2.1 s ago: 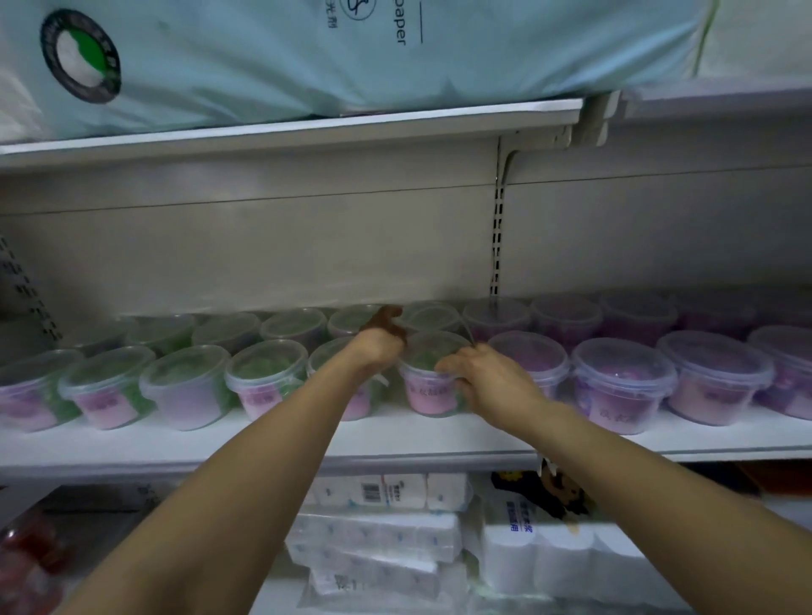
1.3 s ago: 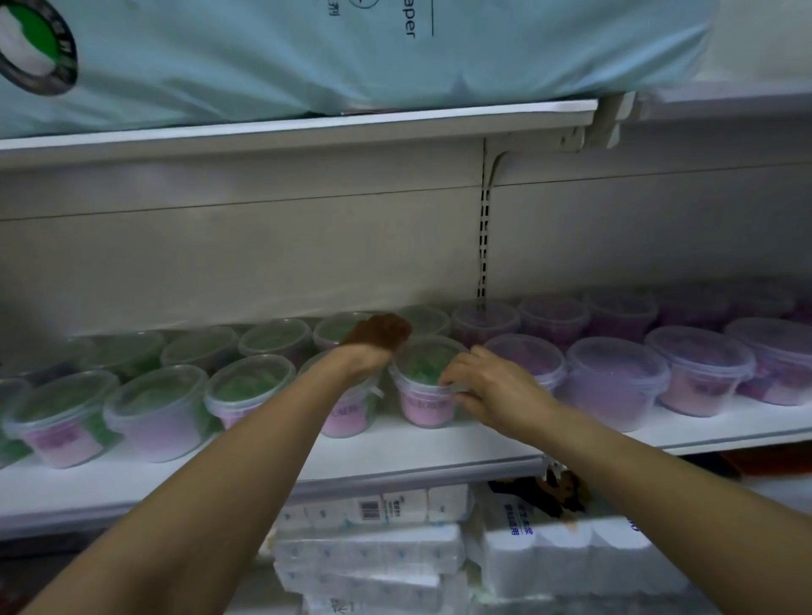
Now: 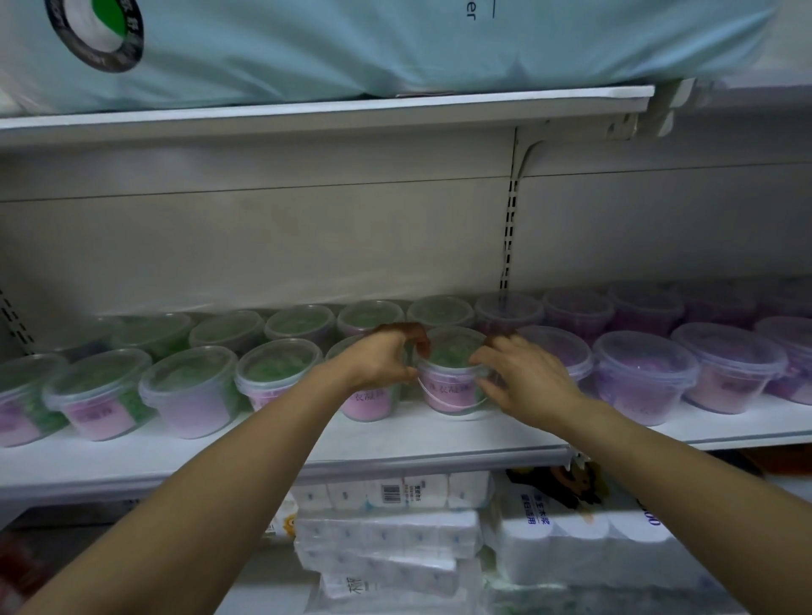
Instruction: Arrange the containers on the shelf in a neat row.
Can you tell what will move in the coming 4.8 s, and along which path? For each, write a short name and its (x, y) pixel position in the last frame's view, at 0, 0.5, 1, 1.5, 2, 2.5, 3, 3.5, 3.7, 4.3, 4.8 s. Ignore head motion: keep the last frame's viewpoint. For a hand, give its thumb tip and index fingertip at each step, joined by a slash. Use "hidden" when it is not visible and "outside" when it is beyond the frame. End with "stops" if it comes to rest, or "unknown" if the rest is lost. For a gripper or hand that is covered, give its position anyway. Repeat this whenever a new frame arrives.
clear tub of purple pods with pink label: (557, 361) (557, 361) (557, 361) (557, 361) (557, 361) (557, 361) (557, 361) (557, 361) (557, 361) (542, 366) (532, 366)
clear tub of purple pods with pink label: (643, 377) (643, 377) (643, 377) (643, 377) (643, 377) (643, 377) (643, 377) (643, 377) (644, 379) (652, 369) (672, 367)
left hand: (420, 375)/(430, 349) (406, 357)/(433, 349) (417, 344)/(426, 325) (425, 319)/(426, 322) (413, 331)/(413, 335) (438, 327)/(430, 339) (408, 371)/(407, 344) (440, 341)/(431, 328) (500, 365)/(505, 339) (545, 373)/(541, 354) (531, 375)/(527, 353)
right hand: (480, 376)/(473, 360) (489, 403)/(476, 367) (477, 321)/(487, 313) (465, 392)/(467, 380) (461, 385)/(465, 372) (464, 393)/(469, 384) (464, 384)/(465, 374) (543, 344)/(534, 333) (585, 367)/(575, 344) (605, 385)/(593, 345) (575, 368)/(569, 342)

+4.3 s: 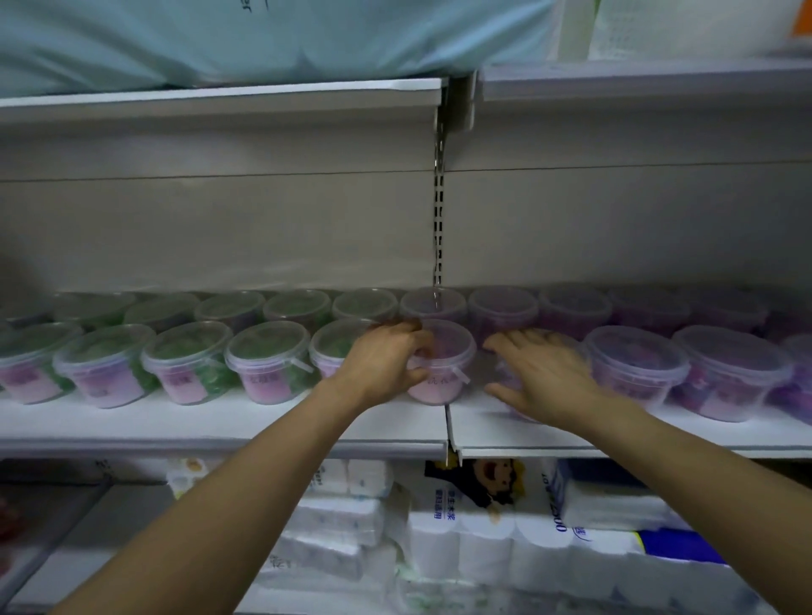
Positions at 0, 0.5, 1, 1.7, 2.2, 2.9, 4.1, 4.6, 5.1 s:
clear tub of purple pods with pink label: (633, 368) (633, 368) (623, 373) (622, 373) (604, 365) (603, 361) (589, 356) stops
clear tub of purple pods with pink label: (730, 373) (730, 373) (730, 373) (730, 373) (730, 373) (730, 373) (683, 360) (701, 362) (702, 361)
clear tub of purple pods with pink label: (798, 377) (798, 377) (798, 377) (798, 377) (798, 377) (798, 377) (798, 377) (793, 383) (763, 371)
left hand: (429, 368)/(431, 350) (418, 369)/(421, 348) (527, 375)/(529, 341) (532, 367)/(532, 343) (532, 366)/(532, 343) (566, 364)/(545, 331) (703, 363)/(684, 330) (754, 368)/(722, 343) (747, 363)/(720, 345)
right hand: (485, 384)/(483, 343) (458, 366)/(462, 340) (602, 344)/(587, 340) (658, 378)/(622, 360) (659, 375)/(621, 351) (662, 379)/(631, 333) (747, 371)/(698, 340) outside outside/(810, 362)

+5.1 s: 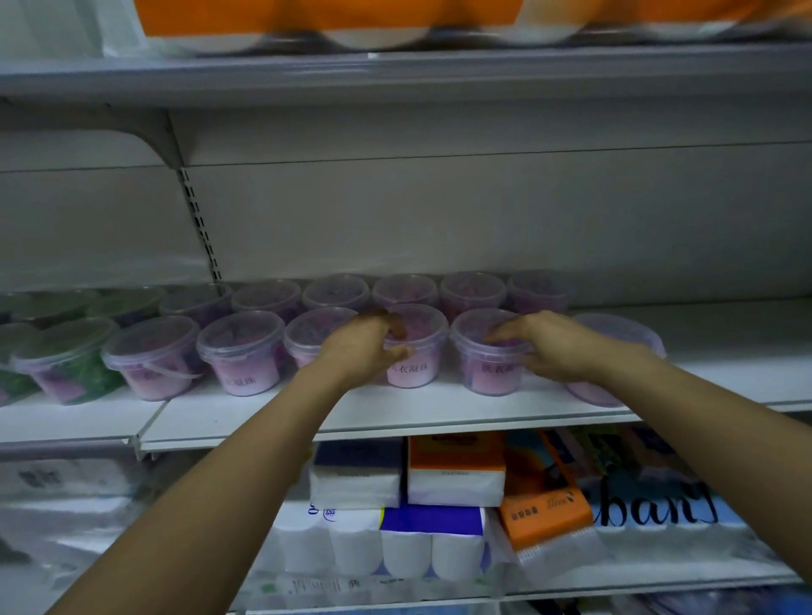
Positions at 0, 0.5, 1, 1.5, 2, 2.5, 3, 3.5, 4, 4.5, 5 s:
clear tub of purple pods with pink label: (614, 358) (614, 358) (614, 358) (614, 358) (606, 360) (579, 338) (592, 335) (571, 338) (571, 338) (578, 336) (578, 336)
left hand: (411, 345)/(406, 330) (411, 350)/(408, 327) (399, 346)/(407, 329) (420, 348)/(410, 326) (523, 349)/(512, 326) (517, 345)/(510, 324) (556, 352)/(549, 299) (551, 333)/(557, 313) (538, 345)/(539, 298) (497, 362)/(492, 300) (403, 363)/(411, 326)
right hand: (521, 355)/(481, 342) (518, 357)/(489, 338) (512, 346)/(489, 329) (511, 347)/(480, 327) (635, 377)/(608, 347) (607, 344)/(580, 326) (636, 267)/(621, 261) (597, 263)/(551, 292) (607, 269)/(593, 295) (582, 285)/(585, 265) (500, 366)/(475, 329)

